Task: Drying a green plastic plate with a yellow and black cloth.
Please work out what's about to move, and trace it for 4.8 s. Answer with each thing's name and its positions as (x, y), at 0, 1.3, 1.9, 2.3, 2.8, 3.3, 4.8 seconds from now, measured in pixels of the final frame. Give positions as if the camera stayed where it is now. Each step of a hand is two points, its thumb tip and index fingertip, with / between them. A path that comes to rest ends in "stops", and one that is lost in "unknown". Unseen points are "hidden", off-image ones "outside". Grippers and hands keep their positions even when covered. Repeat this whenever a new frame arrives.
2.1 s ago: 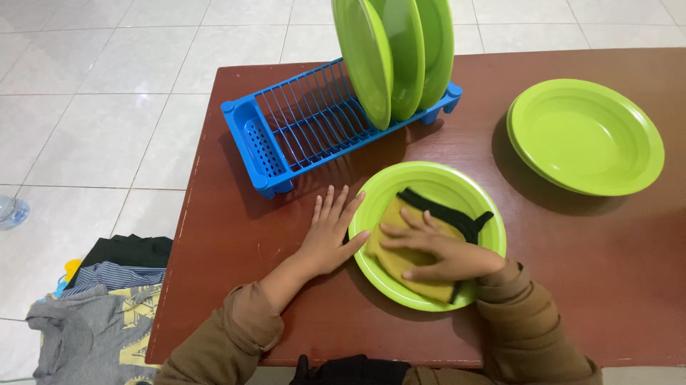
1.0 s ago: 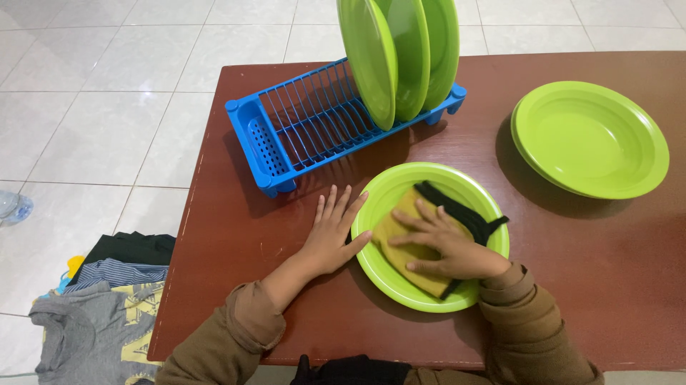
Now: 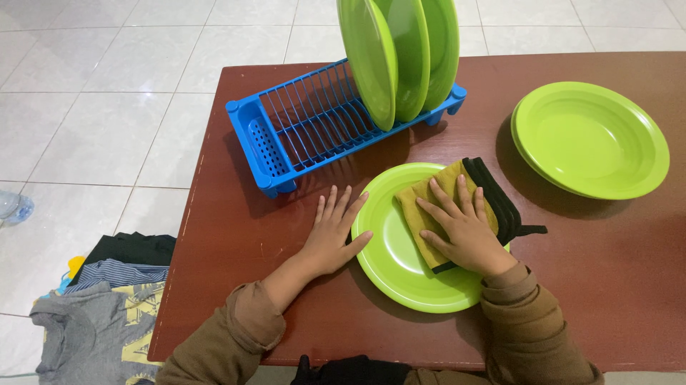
yellow and black cloth: (454, 215) (446, 223) (432, 236) (451, 225) (456, 215) (431, 242) (436, 230)
right hand: (422, 234)/(419, 199) (413, 250)/(403, 208) (405, 276)/(386, 226) (422, 269)/(402, 217) (423, 236)/(420, 199) (411, 284)/(387, 235) (403, 262)/(393, 215)

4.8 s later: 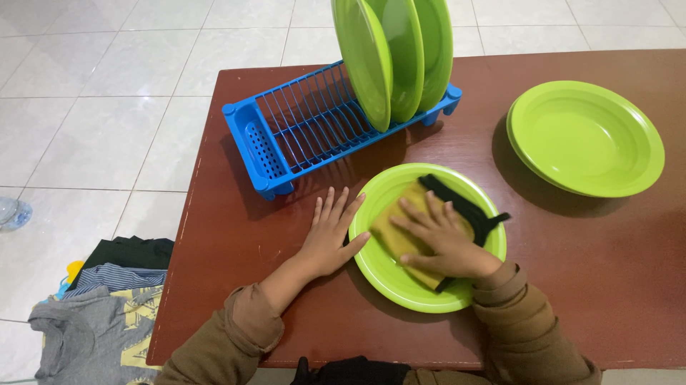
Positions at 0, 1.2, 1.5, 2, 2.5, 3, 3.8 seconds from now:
yellow and black cloth: (434, 231) (432, 235) (457, 220) (450, 215) (425, 246) (443, 232) (441, 237)
right hand: (402, 264)/(391, 217) (405, 264)/(388, 224) (427, 248)/(417, 206) (422, 236)/(413, 201) (415, 293)/(384, 257) (426, 277)/(404, 231) (427, 280)/(410, 258)

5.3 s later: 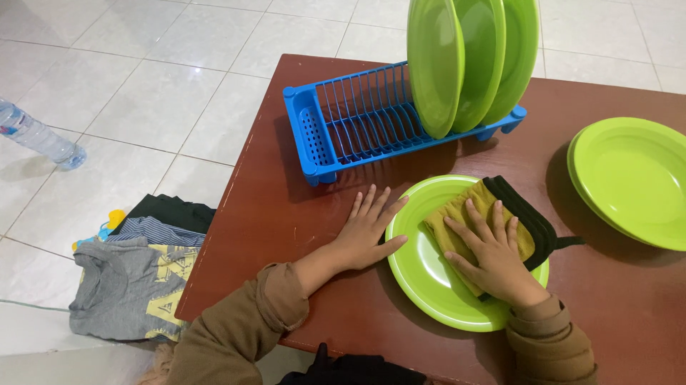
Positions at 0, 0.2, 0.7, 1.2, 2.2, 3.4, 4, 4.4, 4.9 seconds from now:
yellow and black cloth: (488, 235) (488, 235) (488, 235) (459, 254) (484, 247) (479, 246) (472, 249) (459, 265) (464, 259)
right hand: (447, 257)/(447, 220) (447, 257)/(445, 220) (448, 257)/(446, 220) (438, 293)/(417, 262) (462, 300)/(446, 233) (441, 274)/(446, 219) (441, 269)/(435, 228) (441, 305)/(413, 262) (443, 298)/(421, 250)

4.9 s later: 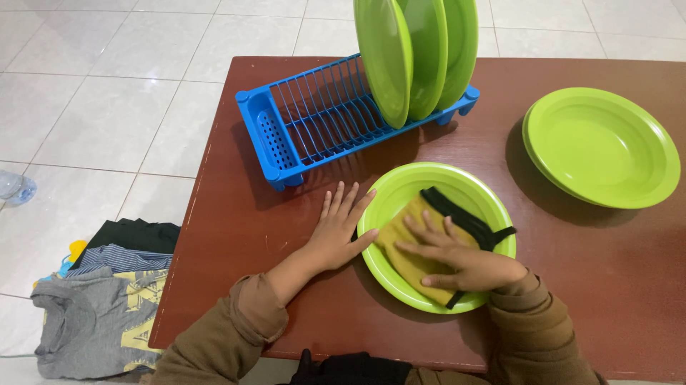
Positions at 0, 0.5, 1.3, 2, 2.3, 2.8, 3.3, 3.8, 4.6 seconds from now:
yellow and black cloth: (436, 245) (456, 238) (435, 236) (437, 233) (451, 237) (460, 218) (432, 238) (439, 241) (442, 230)
right hand: (421, 286)/(395, 242) (441, 282)/(417, 226) (414, 276)/(398, 225) (408, 270)/(393, 225) (438, 283)/(411, 236) (430, 244)/(424, 208) (413, 277)/(393, 239) (424, 273)/(401, 230) (421, 250)/(410, 211)

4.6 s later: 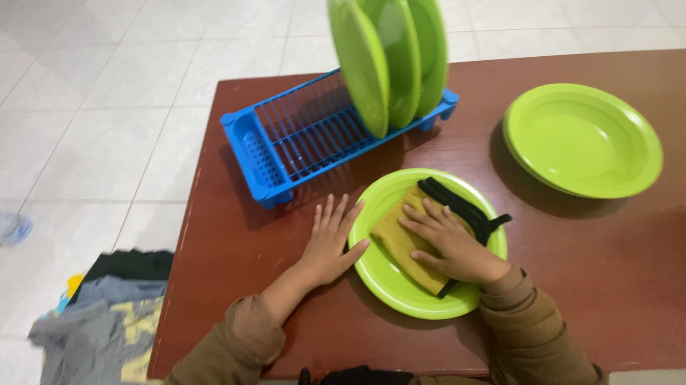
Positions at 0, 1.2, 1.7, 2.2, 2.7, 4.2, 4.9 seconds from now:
left hand: (367, 243)/(360, 201) (375, 237)/(369, 195) (375, 239)/(368, 197) (372, 236)/(368, 193) (375, 236)/(372, 194) (360, 237)/(353, 196) (360, 237)/(352, 196)
right hand: (413, 256)/(399, 218) (422, 250)/(412, 212) (422, 251)/(412, 213) (414, 253)/(408, 212) (415, 253)/(409, 216) (400, 251)/(391, 214) (417, 258)/(403, 212)

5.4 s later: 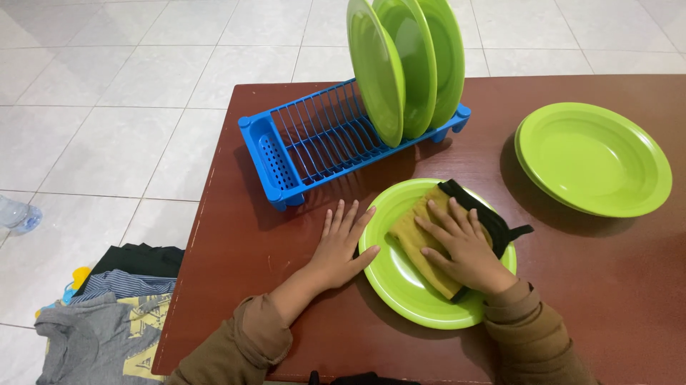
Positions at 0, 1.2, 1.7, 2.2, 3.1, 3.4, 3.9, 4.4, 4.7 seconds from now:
yellow and black cloth: (449, 237) (451, 242) (440, 254) (452, 240) (439, 260) (452, 239) (429, 262) (432, 270) (451, 237)
right hand: (423, 253)/(417, 219) (425, 257)/(417, 222) (420, 300)/(397, 250) (421, 276)/(415, 222) (431, 313)/(397, 265) (422, 259)/(413, 218) (410, 289)/(389, 256) (433, 317)/(398, 281) (430, 253)/(421, 218)

